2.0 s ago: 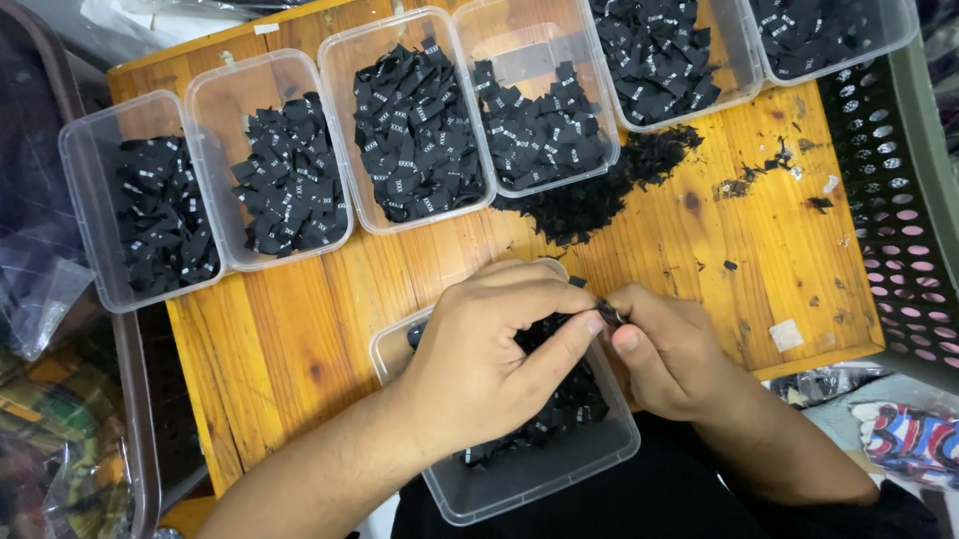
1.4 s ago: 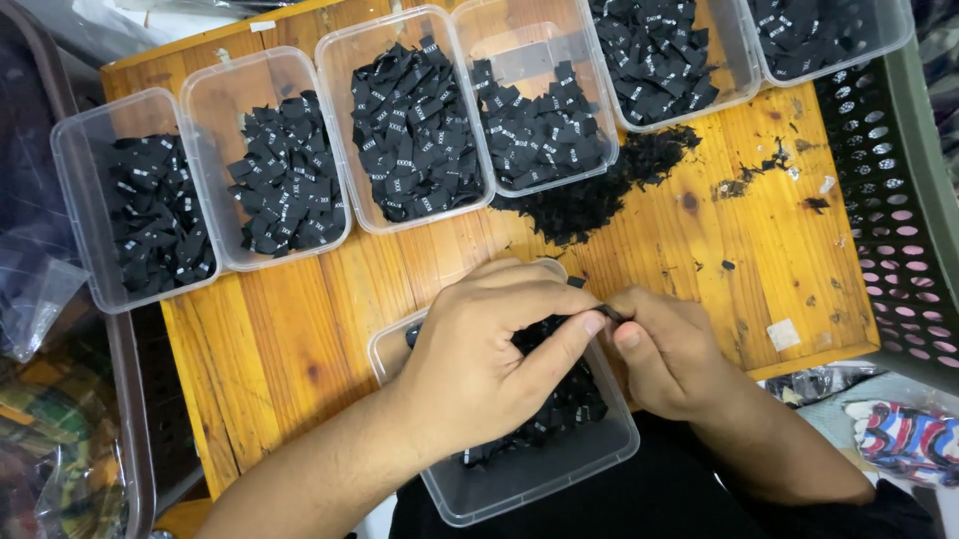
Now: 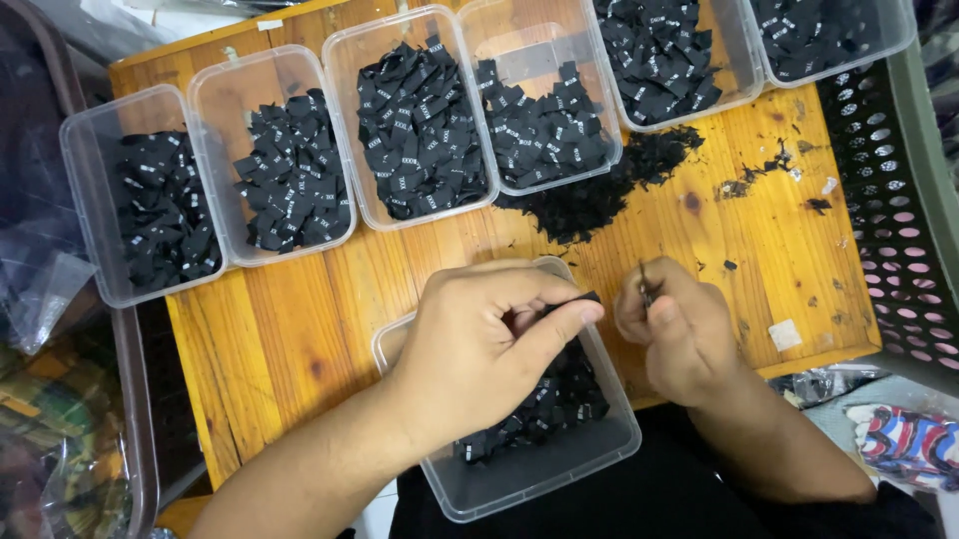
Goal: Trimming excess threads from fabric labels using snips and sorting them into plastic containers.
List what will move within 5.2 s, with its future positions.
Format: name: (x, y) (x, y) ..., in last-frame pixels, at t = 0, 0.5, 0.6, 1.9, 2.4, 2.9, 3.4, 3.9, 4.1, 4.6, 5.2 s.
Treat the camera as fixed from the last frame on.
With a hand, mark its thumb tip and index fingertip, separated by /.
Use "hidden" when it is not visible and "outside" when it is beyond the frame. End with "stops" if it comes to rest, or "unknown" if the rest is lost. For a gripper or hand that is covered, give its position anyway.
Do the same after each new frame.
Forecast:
metal thread snips: (646, 293) (653, 281) (646, 283) (644, 330) (639, 363) (594, 360) (573, 359) (578, 356) (581, 365) (581, 368) (581, 376)
small black fabric label: hidden hidden hidden hidden (543, 365) (517, 349) (521, 360) (523, 391) (527, 401) stops
left hand: (596, 306)/(585, 323) (144, 161)/(137, 168) (111, 193)/(101, 203) (520, 384)/(509, 343) (527, 383)/(534, 363) (508, 356)/(516, 340) (510, 366)/(520, 350) (519, 398)/(530, 390) (521, 408)/(533, 398) (519, 399)/(529, 392) (521, 406)/(533, 403)
right hand: (653, 304)/(629, 322) (657, 301)/(637, 292) (650, 305)/(631, 295) (582, 343)/(582, 315) (569, 363)/(573, 354) (583, 388)/(573, 343) (568, 391)/(564, 347) (578, 395)/(560, 356) (578, 403)/(559, 364) (581, 400)/(574, 365) (578, 403)/(569, 369)

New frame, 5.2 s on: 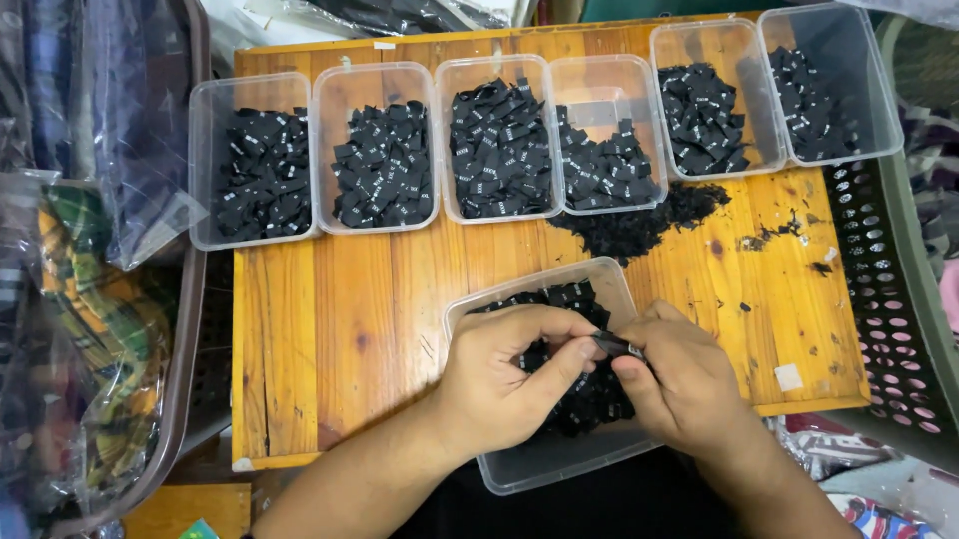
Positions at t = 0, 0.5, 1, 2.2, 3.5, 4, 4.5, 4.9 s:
metal thread snips: (622, 347) (622, 351) (643, 347) (699, 325) (715, 339) (713, 345) (710, 338) (666, 336)
small black fabric label: (596, 340) (596, 344) (625, 336) (676, 315) (661, 346) (667, 333) (660, 332) (652, 312)
left hand: (590, 337)/(597, 340) (594, 342)/(597, 343) (624, 339)/(627, 345) (671, 315)/(679, 319) (652, 341)/(680, 336) (653, 337)/(660, 332) (657, 335)/(661, 337) (645, 317)/(649, 317)
right hand: (620, 365)/(607, 345) (618, 370)/(605, 351) (642, 368)/(622, 346) (705, 339)/(674, 338) (672, 345)/(669, 351) (668, 353)/(664, 341) (685, 346)/(664, 340) (676, 354)/(656, 366)

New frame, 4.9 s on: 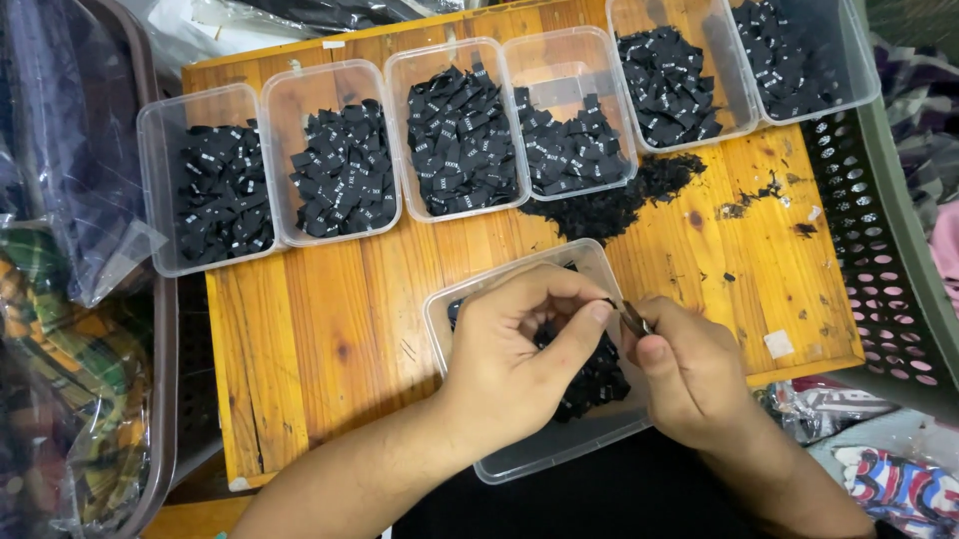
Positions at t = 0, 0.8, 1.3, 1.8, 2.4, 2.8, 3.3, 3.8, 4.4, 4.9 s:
metal thread snips: (637, 320) (631, 320) (645, 323) (633, 323) (638, 321) (637, 321) (636, 321) (673, 315) (692, 312) (690, 293)
small black fabric label: (610, 302) (614, 309) (625, 314) (618, 310) (622, 312) (623, 313) (625, 314) (624, 317) (629, 319) hidden
left hand: (603, 308)/(607, 308) (610, 312)/(615, 312) (618, 318)/(622, 316) (618, 315)/(620, 314) (617, 316)/(620, 313) (620, 319)/(623, 312) (622, 319)/(626, 315) (617, 328)/(633, 304) (616, 341)/(617, 314) (475, 234)/(492, 230)
right hand: (645, 340)/(631, 351) (639, 339)/(624, 350) (655, 337)/(635, 360) (645, 341)/(621, 350) (648, 336)/(630, 353) (651, 342)/(625, 347) (646, 336)/(626, 346) (651, 336)/(639, 324) (647, 310)/(650, 323) (665, 310)/(645, 283)

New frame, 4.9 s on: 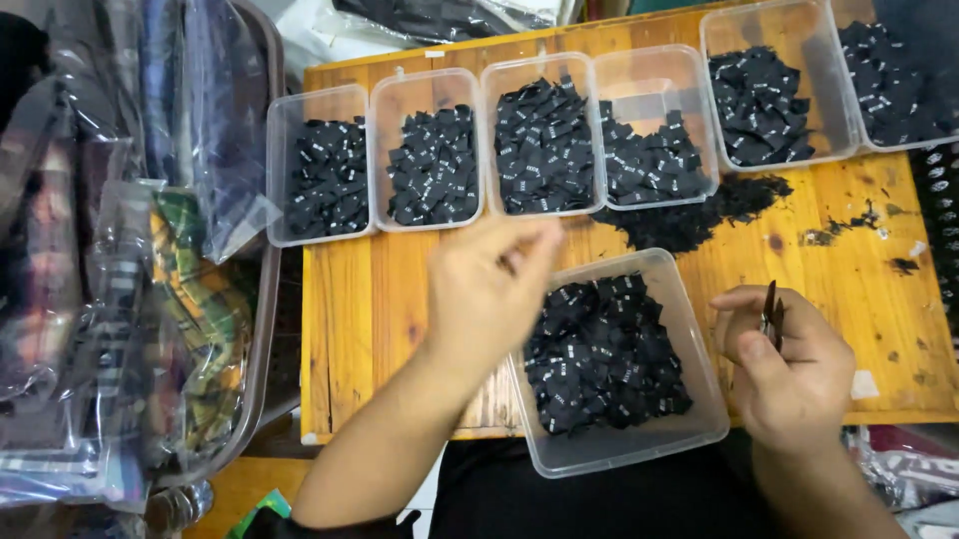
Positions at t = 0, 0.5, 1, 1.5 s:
metal thread snips: (772, 317) (764, 290) (719, 310) (749, 289)
left hand: (559, 234)/(573, 232) (563, 231)/(573, 227) (549, 307)/(537, 326) (562, 314)/(552, 318)
right hand: (743, 331)/(721, 303) (759, 294)/(759, 281) (731, 304)/(733, 297) (740, 287)/(749, 272)

